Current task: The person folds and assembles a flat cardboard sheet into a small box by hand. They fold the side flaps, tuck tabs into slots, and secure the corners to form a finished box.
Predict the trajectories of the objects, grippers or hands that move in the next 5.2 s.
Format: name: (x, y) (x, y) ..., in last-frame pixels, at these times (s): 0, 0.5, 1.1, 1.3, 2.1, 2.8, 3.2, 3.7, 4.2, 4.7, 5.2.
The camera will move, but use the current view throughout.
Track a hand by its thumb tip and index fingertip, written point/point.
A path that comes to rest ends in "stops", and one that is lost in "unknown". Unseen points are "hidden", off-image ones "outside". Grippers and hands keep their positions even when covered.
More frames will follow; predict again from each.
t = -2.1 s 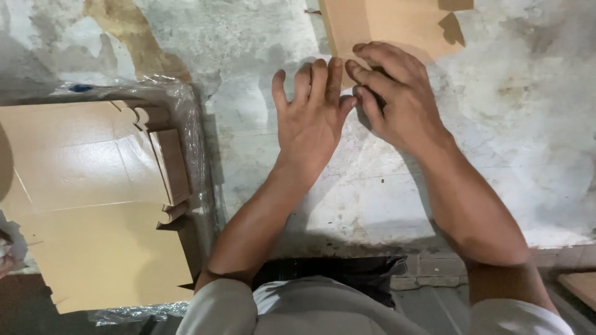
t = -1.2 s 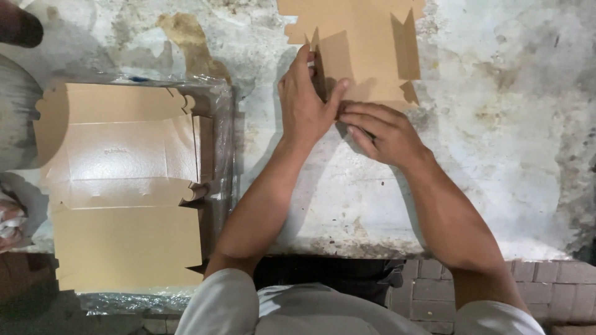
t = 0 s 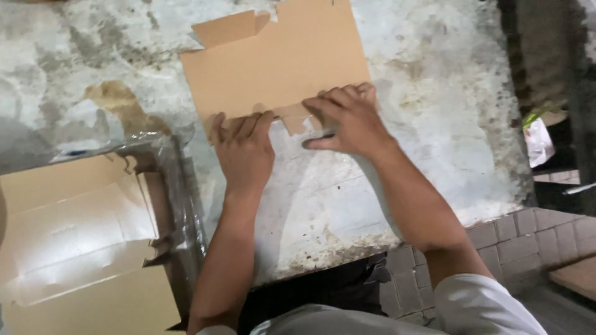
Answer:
flat brown die-cut cardboard box blank: (279, 63) (276, 78) (281, 80) (282, 83) (274, 84) (266, 88) (269, 89) (288, 141) (239, 96) (252, 80) (266, 95)
left hand: (260, 123)/(271, 116) (248, 132)/(257, 122) (289, 130)/(289, 129) (292, 127)/(288, 130) (284, 130)/(281, 112) (278, 128)/(263, 102) (277, 130)/(267, 110) (257, 134)/(262, 145) (214, 121)/(215, 113) (300, 157)/(299, 127) (300, 142)/(273, 114)
right hand: (305, 145)/(307, 104) (296, 140)/(297, 125) (302, 132)/(303, 129) (305, 127)/(306, 130) (298, 124)/(304, 125) (290, 127)/(291, 107) (317, 115)/(308, 95) (381, 70)/(380, 72) (301, 122)/(321, 73) (342, 82)/(344, 66) (345, 88)/(338, 84)

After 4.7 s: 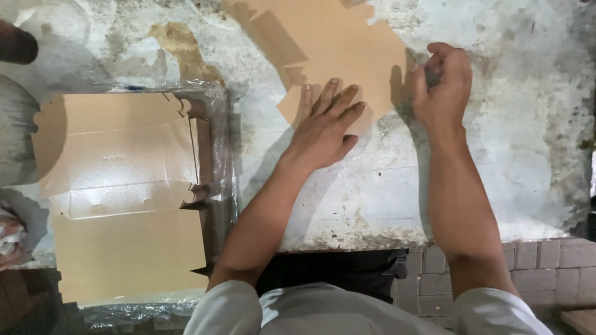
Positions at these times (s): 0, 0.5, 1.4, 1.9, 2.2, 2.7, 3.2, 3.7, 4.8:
flat brown die-cut cardboard box blank: (326, 47) (338, 66) (340, 58) (337, 54) (336, 56) (330, 54) stops
left hand: (355, 138)/(362, 106) (360, 122)/(340, 87) (366, 140)/(343, 79) (361, 135)/(344, 84) (361, 136)/(344, 84) (364, 134)/(341, 81) (355, 90)/(328, 69) (357, 91)/(328, 68) (348, 91)/(330, 70)
right hand: (423, 66)/(431, 48) (421, 74)/(414, 68) (395, 99)/(399, 106) (388, 90)/(384, 100) (387, 91)/(384, 97) (391, 105)/(377, 92) (386, 116)/(370, 102) (393, 115)/(378, 96) (376, 122)/(361, 106)

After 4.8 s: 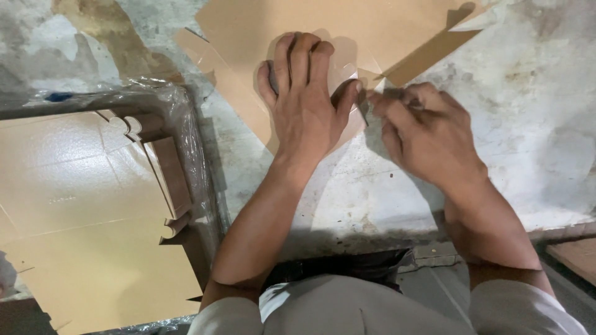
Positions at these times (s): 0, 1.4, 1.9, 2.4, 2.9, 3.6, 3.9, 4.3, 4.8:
flat brown die-cut cardboard box blank: (331, 26) (353, 45) outside (352, 5) (351, 2) (353, 29) (355, 29) (354, 28) (363, 10)
left hand: (356, 80)/(331, 52) (331, 76)/(323, 65) (358, 129)/(347, 82) (342, 108)/(333, 118) (331, 89)/(306, 29) (338, 101)/(317, 33) (336, 103)/(317, 31) (331, 106)/(315, 32) (353, 103)/(346, 88)
right hand: (392, 117)/(373, 99) (363, 145)/(372, 108) (364, 116)/(379, 57) (377, 91)/(381, 65) (372, 67)/(390, 61) (387, 62)/(398, 41) (378, 61)/(396, 34) (352, 84)/(391, 37) (430, 54)/(418, 45)

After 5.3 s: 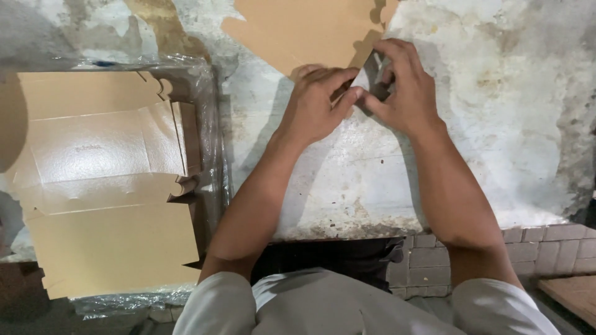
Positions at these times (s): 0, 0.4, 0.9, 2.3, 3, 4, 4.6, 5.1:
flat brown die-cut cardboard box blank: (312, 20) (317, 21) (310, 28) (313, 29) (310, 29) (378, 20) (375, 25) (355, 30)
left hand: (360, 91)/(359, 72) (359, 110)/(341, 62) (357, 106)/(344, 68) (354, 104)/(354, 82) (353, 104)/(354, 79) (344, 91)/(356, 84) (347, 96)/(345, 71) (359, 109)/(350, 90)
right hand: (360, 91)/(375, 46) (386, 92)/(380, 81) (365, 86)/(371, 89) (372, 88)/(368, 80) (371, 89)/(367, 80) (352, 107)/(375, 58) (386, 74)/(382, 74) (388, 55)/(393, 60)

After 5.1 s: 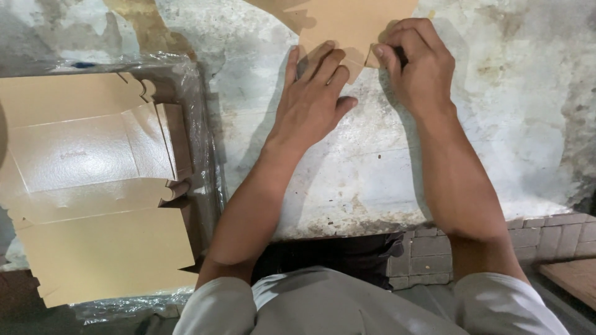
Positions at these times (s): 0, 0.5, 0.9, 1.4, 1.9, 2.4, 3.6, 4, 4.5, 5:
flat brown die-cut cardboard box blank: (345, 14) (343, 10) (347, 3) (349, 2) outside outside (308, 7) (308, 9) (311, 4) (313, 3)
left hand: (351, 99)/(341, 79) (375, 119)/(372, 62) (377, 118)/(374, 63) (378, 119)/(376, 64) (329, 83)/(319, 45) (339, 74)/(338, 54) (337, 63)/(343, 46) (338, 75)/(341, 81) (338, 79)/(342, 80) (341, 83)/(346, 80)
right hand: (381, 40)/(386, 45) (381, 59)/(389, 27) (389, 60)/(406, 8) (407, 63)/(415, 2) (373, 74)/(390, 37) (354, 86)/(367, 46) (364, 58)/(376, 63) (362, 51)/(386, 59) (369, 66)/(382, 32) (386, 72)/(396, 31)

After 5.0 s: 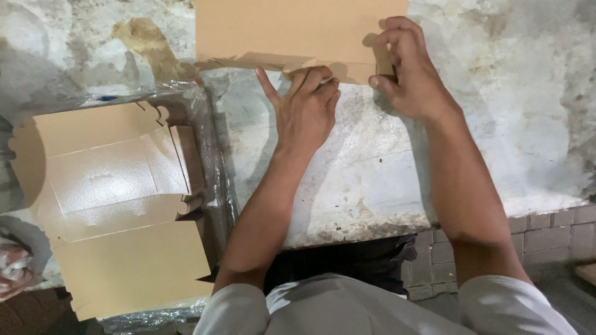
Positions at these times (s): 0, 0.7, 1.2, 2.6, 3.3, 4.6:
flat brown die-cut cardboard box blank: (300, 23) (297, 17) (316, 30) (342, 28) (344, 8) (334, 14)
left hand: (334, 93)/(338, 90) (311, 80)/(328, 82) (238, 72)/(264, 43) (364, 116)/(375, 87) (334, 90)/(326, 94) (356, 108)/(355, 109)
right hand: (375, 78)/(379, 41) (430, 23)/(438, 15) (384, 54)/(394, 21) (393, 46)/(391, 52) (353, 80)/(354, 71) (351, 71)/(348, 66)

